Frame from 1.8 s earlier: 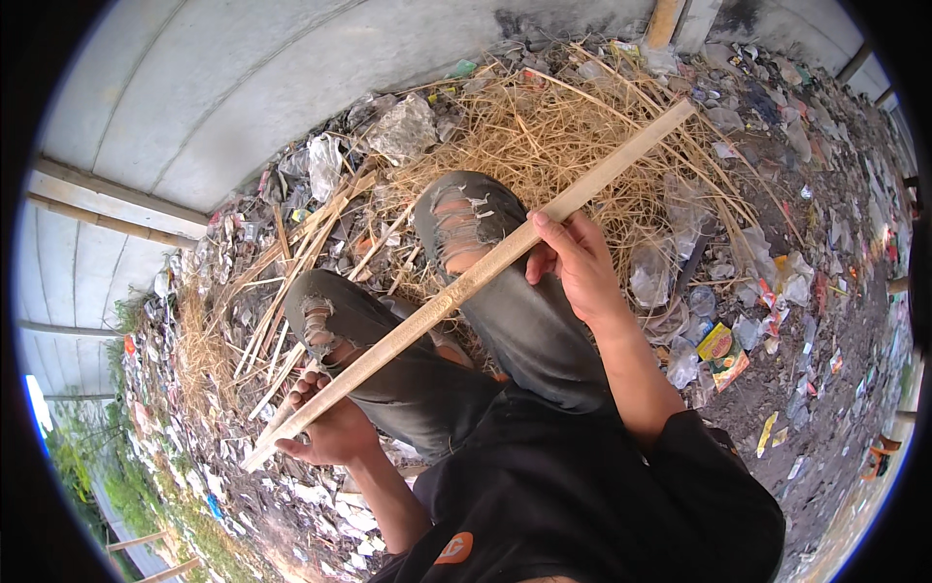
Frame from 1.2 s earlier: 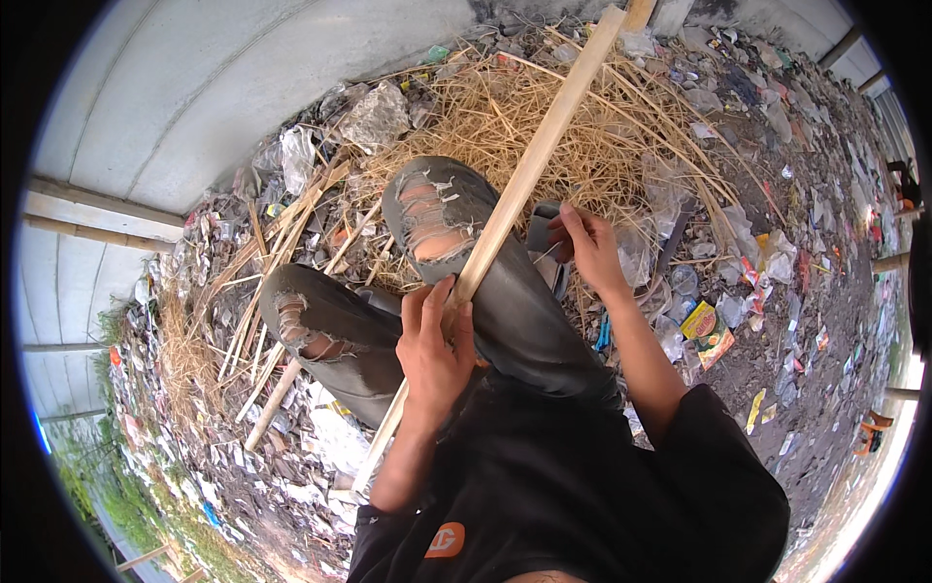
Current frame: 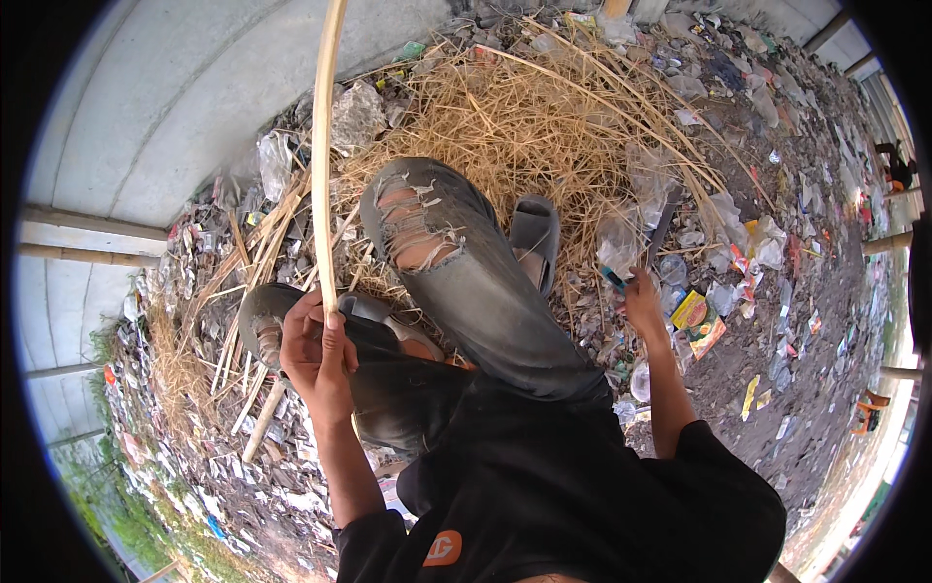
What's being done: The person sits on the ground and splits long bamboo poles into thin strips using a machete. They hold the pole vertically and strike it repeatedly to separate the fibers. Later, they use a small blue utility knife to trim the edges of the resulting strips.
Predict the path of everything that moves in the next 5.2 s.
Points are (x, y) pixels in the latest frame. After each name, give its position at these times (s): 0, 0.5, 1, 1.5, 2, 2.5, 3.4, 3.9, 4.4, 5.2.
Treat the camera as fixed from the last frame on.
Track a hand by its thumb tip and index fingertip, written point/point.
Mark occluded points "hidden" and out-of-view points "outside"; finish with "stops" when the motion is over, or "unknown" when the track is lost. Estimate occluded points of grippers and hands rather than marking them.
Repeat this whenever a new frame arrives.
long flat bamboo strip: (325, 262) (185, 257) (259, 231) (250, 239) (254, 243) stops
blue utility knife: (616, 283) (634, 166) (357, 131) (416, 164) (429, 183) (430, 184) (440, 236) (464, 261) stops
left hand: (332, 316)/(323, 294) (196, 294)/(195, 272) (266, 255)/(266, 238) (252, 258)/(255, 242) (256, 260)/(258, 245) stops
right hand: (630, 289)/(628, 270) (643, 181)/(627, 168) (452, 107)/(446, 147) (458, 159)/(467, 194) (456, 175)/(484, 218) (461, 178)/(475, 219) (450, 233)/(465, 251) (465, 258)/(489, 277) (473, 259)/(492, 273) (472, 260)/(495, 280)

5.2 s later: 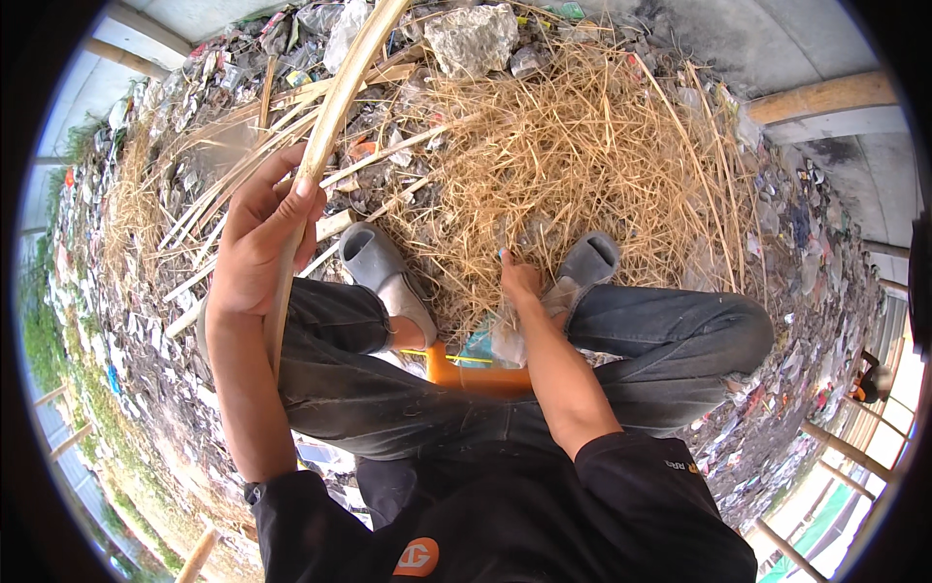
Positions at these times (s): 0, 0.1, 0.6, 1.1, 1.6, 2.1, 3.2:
long flat bamboo strip: (313, 160) (312, 163) (320, 161) (337, 143) (333, 141) (296, 147) (283, 152)
left hand: (311, 179)/(324, 155) (309, 181)/(322, 155) (316, 188)/(328, 161) (332, 176)/(348, 153) (331, 179)/(357, 145) (293, 175)/(321, 153) (283, 184)/(299, 147)
right hand: (506, 250)/(514, 279) (505, 249)/(515, 276) (506, 247)/(517, 269) (509, 243)/(525, 261) (497, 271)/(511, 266) (511, 246)/(514, 262) (519, 237)/(503, 248)

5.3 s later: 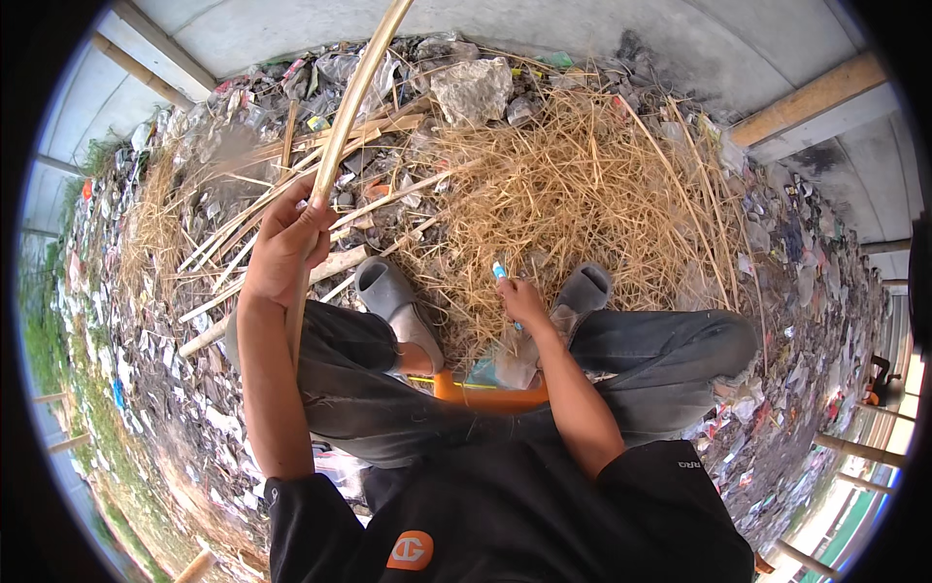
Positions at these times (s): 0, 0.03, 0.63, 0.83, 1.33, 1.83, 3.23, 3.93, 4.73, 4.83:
blue utility knife: (504, 280) (504, 286) (506, 295) (505, 294) (504, 294) (507, 289) (500, 283) (508, 280) (512, 297) (521, 288)
right hand: (503, 282)/(501, 291) (503, 284)/(502, 295) (505, 288)/(508, 307) (504, 289)/(505, 309) (503, 282)/(495, 295) (505, 272)/(500, 295) (502, 275)/(490, 279) (504, 277)/(501, 270) (511, 287)/(507, 308) (518, 283)/(512, 302)

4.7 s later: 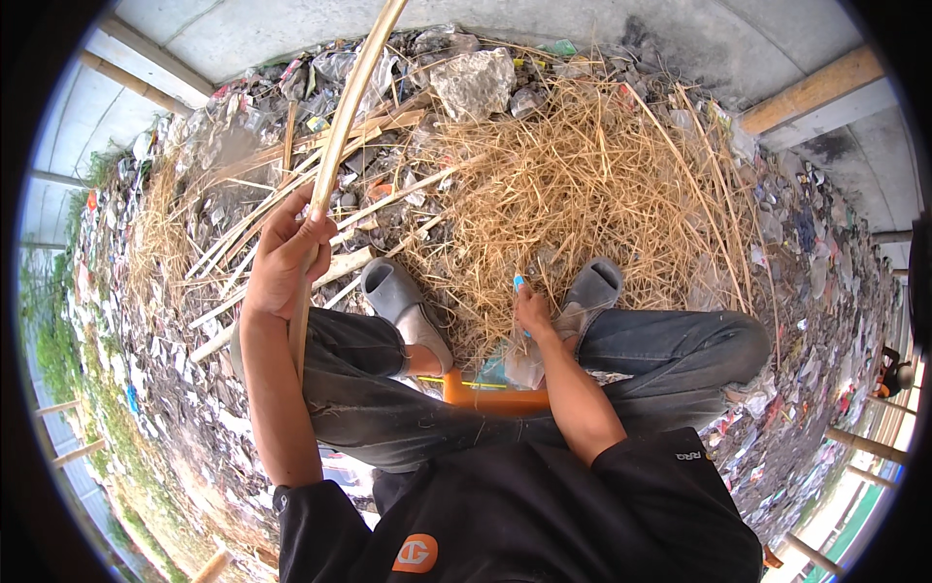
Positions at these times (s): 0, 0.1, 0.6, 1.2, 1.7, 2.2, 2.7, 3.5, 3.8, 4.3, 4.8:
long flat bamboo strip: (323, 189) (322, 188) (323, 189) (321, 190) (323, 193) (326, 182) (296, 197) (306, 195) (315, 195) (314, 190) (301, 182)
blue utility knife: (521, 293) (530, 284) (527, 297) (531, 299) (529, 284) (530, 276) stops
left hand: (324, 210)/(336, 187) (323, 210)/(335, 187) (324, 211)/(335, 185) (327, 221)/(328, 186) (327, 218)/(335, 192) (324, 214)/(336, 190) (297, 225)/(307, 195) (310, 220)/(321, 190) (318, 221)/(328, 189) (316, 219)/(334, 193) (302, 212)/(315, 184)
right hand: (520, 283)/(516, 304) (527, 279)/(521, 297) (528, 284)/(520, 304) (524, 281)/(525, 304) (535, 299)/(538, 304) (529, 288)/(540, 284) (525, 268)/(536, 278) (516, 275)/(529, 293) (517, 283)/(529, 284) (533, 276)/(537, 279) (526, 268)/(533, 269)

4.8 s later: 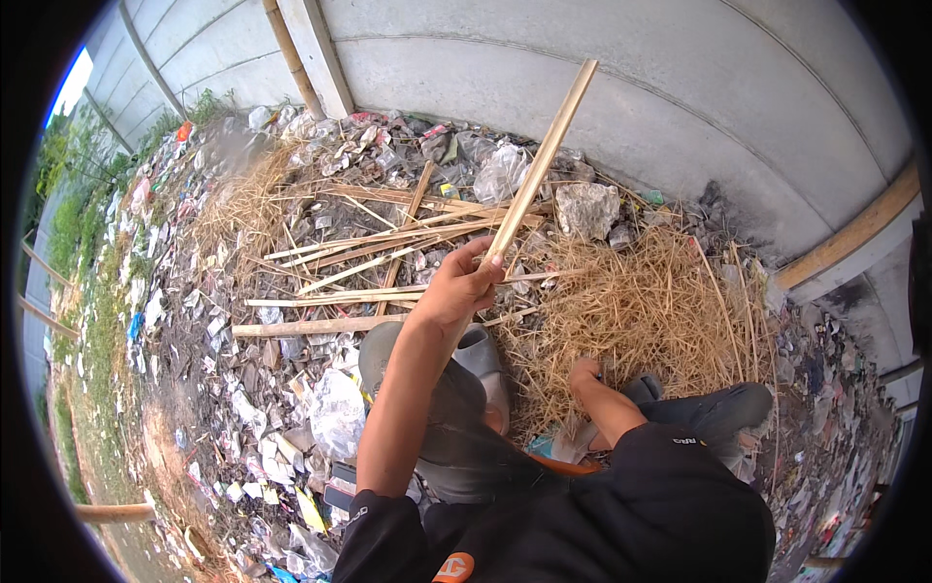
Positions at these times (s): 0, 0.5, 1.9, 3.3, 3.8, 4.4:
long flat bamboo strip: (504, 238) (498, 241) (515, 243) (528, 248) (585, 294) (604, 299)
blue utility knife: (581, 374) (584, 374) (599, 318) (596, 330) (650, 355) (676, 391)
left hand: (503, 259)/(507, 244) (499, 258)/(503, 246) (515, 261)/(504, 229) (530, 264)/(526, 250) (582, 316)/(579, 295) (599, 320)/(601, 305)
right hand: (580, 372)/(586, 373) (584, 373)/(593, 381) (602, 316)/(595, 336) (595, 327)/(587, 321) (654, 358)/(633, 345) (679, 395)/(658, 393)

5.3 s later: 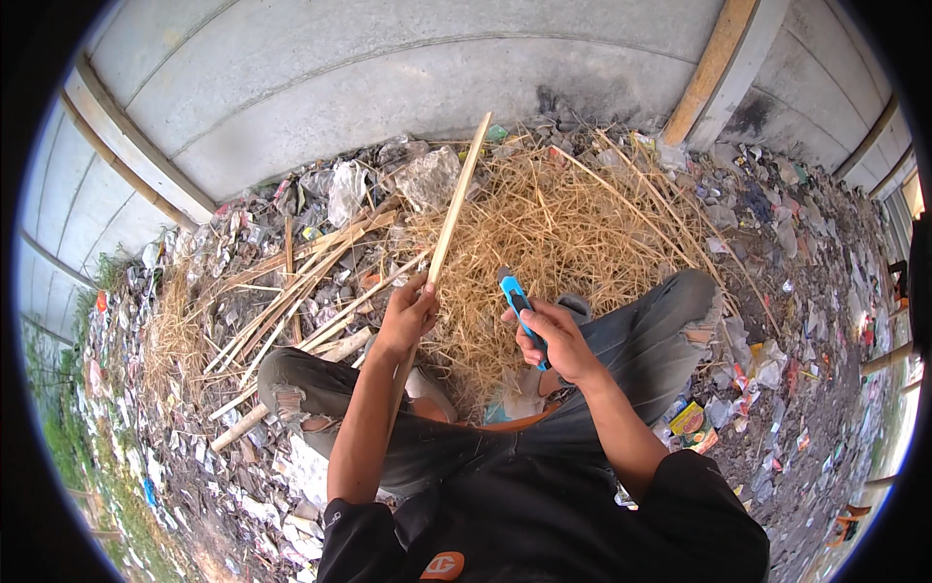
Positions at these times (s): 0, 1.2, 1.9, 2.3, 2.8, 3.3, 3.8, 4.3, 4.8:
long flat bamboo strip: (434, 273) (461, 281) (450, 294) (450, 282) (465, 309) (465, 326) (398, 348) (434, 308) (452, 418)
blue utility knife: (523, 316) (484, 301) (607, 162) (481, 291) (517, 229) (540, 209) (557, 189) (463, 301) (614, 170)
left hand: (435, 284)/(441, 283) (458, 299)/(464, 306) (447, 307)/(452, 313) (446, 293)/(452, 277) (454, 319)/(470, 307) (454, 349)/(463, 330) (397, 381)/(394, 355) (435, 331)/(429, 305) (433, 456)/(426, 430)
right hand: (527, 308)/(507, 321) (476, 306)/(499, 316) (597, 163)/(608, 191) (468, 295)/(502, 311) (504, 225)/(534, 263) (530, 207)/(553, 241) (546, 187)/(560, 215) (454, 318)/(483, 326) (602, 163)/(600, 200)

